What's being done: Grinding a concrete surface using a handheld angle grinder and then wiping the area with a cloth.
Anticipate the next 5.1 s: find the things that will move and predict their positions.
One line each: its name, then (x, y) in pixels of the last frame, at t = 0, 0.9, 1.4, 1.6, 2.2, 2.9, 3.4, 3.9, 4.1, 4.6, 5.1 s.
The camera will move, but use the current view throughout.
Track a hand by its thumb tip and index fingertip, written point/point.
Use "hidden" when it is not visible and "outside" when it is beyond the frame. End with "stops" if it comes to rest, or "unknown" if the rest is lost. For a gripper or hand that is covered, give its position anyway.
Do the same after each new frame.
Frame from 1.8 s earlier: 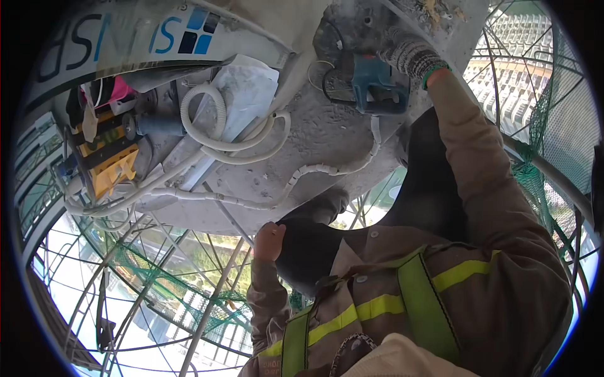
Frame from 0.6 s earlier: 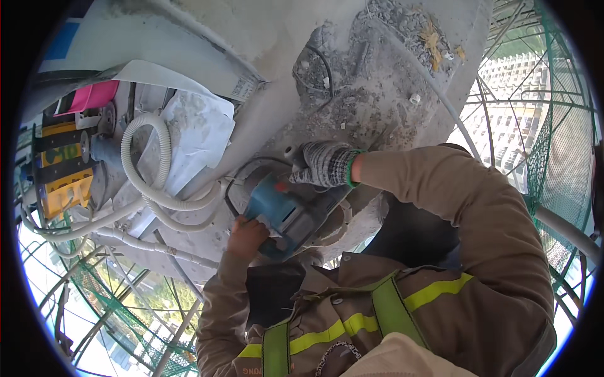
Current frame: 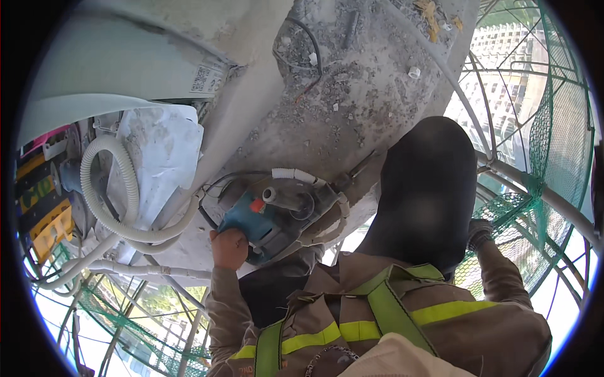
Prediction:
blue demolition hammer drill: (271, 221) (278, 211) stops
right hand: (462, 227)/(466, 226) (301, 51)/(295, 48) (304, 62)/(290, 57) (301, 54)/(288, 45) (292, 52)/(294, 41) (288, 54)/(288, 44) (286, 57)/(281, 43) (293, 57)/(289, 49) (285, 55)/(280, 49) (296, 53)/(291, 45) (299, 42)/(297, 34)

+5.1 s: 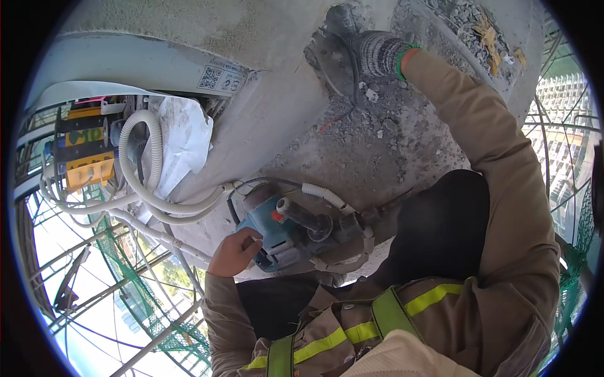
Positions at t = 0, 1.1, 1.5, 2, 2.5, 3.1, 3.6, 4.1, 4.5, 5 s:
left hand: (259, 244)/(258, 241) (260, 239)/(263, 231) (260, 239)/(261, 232) (261, 239)/(260, 231) (260, 239)/(261, 232) (259, 234)/(261, 224) (260, 235)/(261, 226) (257, 241)/(257, 233) (260, 239)/(259, 229) (263, 238)/(262, 228)
right hand: (356, 59)/(355, 50) (348, 81)/(350, 72) (348, 122)/(342, 112) (354, 124)/(337, 106) (352, 120)/(333, 86) (348, 117)/(336, 101) (367, 97)/(348, 76) (397, 54)/(391, 26) (390, 67)/(384, 38) (390, 69)/(386, 36)

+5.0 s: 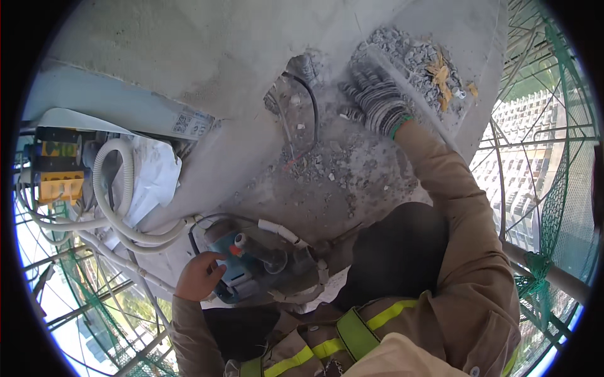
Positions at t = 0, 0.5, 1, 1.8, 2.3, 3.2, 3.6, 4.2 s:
black cable with red wire ends: (315, 109) (315, 109) (328, 85) (314, 112) stops
thin grey cable: (284, 121) (284, 121) (301, 110) (283, 123) stops
right hand: (343, 112)/(342, 80) (316, 211)/(290, 198) (364, 96)/(365, 75) (362, 103)/(355, 89) (332, 113)/(329, 105) (331, 123)/(324, 116) (304, 187)/(282, 181) (349, 218)/(330, 203)

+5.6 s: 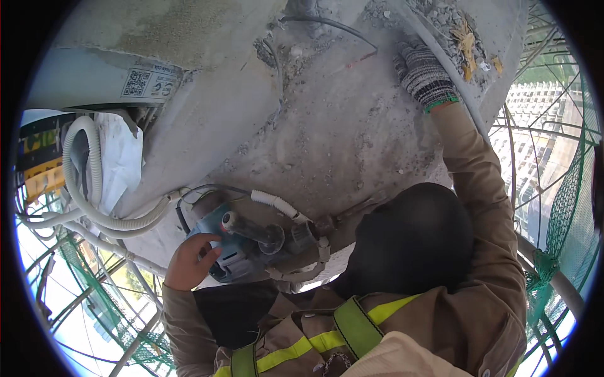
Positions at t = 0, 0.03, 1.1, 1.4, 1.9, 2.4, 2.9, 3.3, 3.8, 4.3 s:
black cable with red wire ends: (347, 29) (347, 28) (315, 71) (315, 71) (315, 71) (293, 99) (303, 94) stops
thin grey cable: (279, 74) (279, 74) (279, 74) (279, 74) (279, 74) (304, 102) (316, 100) (324, 101) stops
left hand: (217, 252)/(216, 242) (217, 252)/(216, 241) (199, 226)/(203, 225) (203, 225)/(204, 223) (203, 225)/(204, 225) (194, 213)/(195, 215) (194, 208)/(195, 210) (198, 212)/(198, 213) stops
right hand: (390, 55)/(390, 31) (391, 54)/(390, 33) (329, 55)/(327, 39) (340, 57)/(337, 41) (329, 62)/(323, 45) (312, 64)/(302, 47) (303, 64)/(291, 48) (294, 64)/(281, 49) (303, 65)/(287, 51) (307, 68)/(288, 51)

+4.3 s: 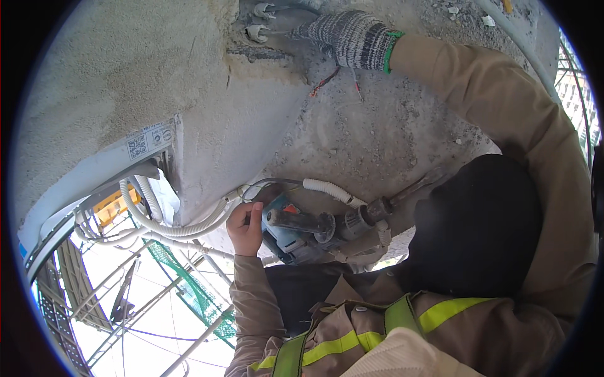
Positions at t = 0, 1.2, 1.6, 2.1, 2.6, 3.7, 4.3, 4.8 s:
blue angle grinder with orange label: hidden (115, 206) (134, 164) (129, 235) (171, 306) (460, 67) (376, 78) (349, 55)
black cable with red wire ends: (334, 72) hidden hidden (342, 53) (316, 28) (284, 85) (284, 85) (320, 56)
left hand: (259, 205)/(257, 208) (129, 216)/(139, 212) (148, 151)/(155, 148) (132, 248)/(133, 225) (223, 322)/(202, 288) (510, 188)/(470, 129) (441, 154)/(444, 124) (343, 81)/(332, 77)
right hand: (325, 43)/(299, 33) (363, 30)/(355, 14) (347, 35)/(338, 20) (324, 32)/(307, 21) (358, 87)/(320, 70) (457, 63)/(420, 6) (371, 110)/(362, 77) (331, 89)/(336, 56)

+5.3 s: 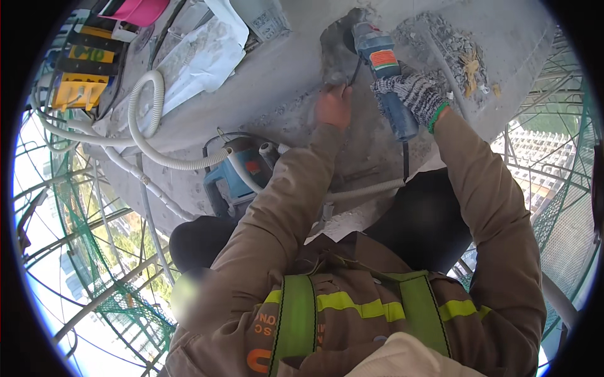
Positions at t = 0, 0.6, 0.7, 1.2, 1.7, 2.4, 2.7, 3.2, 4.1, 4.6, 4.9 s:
blue angle grinder with orange label: (387, 75) (409, 73) (406, 75) (397, 77) (378, 76) (364, 72) (361, 70) (358, 72) (357, 70) stops
black cable with red wire ends: (358, 66) (359, 51) (360, 48) (350, 49) (314, 94) (316, 99) (317, 100) (319, 101) stops
left hand: (349, 91)/(344, 85) (363, 71)/(351, 63) (364, 68)/(351, 57) (352, 87)/(343, 54) (353, 89)/(346, 66) (359, 101)/(351, 79) (354, 103)/(349, 87) (357, 106)/(353, 79) (357, 113)/(340, 83) (363, 110)/(347, 83) (366, 113)/(356, 85)
right hand: (373, 86)/(378, 77) (397, 83)/(397, 79) (396, 86)/(396, 78) (394, 92)/(389, 80) (364, 87)/(366, 68) (353, 81)/(357, 69) (351, 82)/(355, 70) (351, 81)/(357, 68) (345, 77)/(353, 69) stops

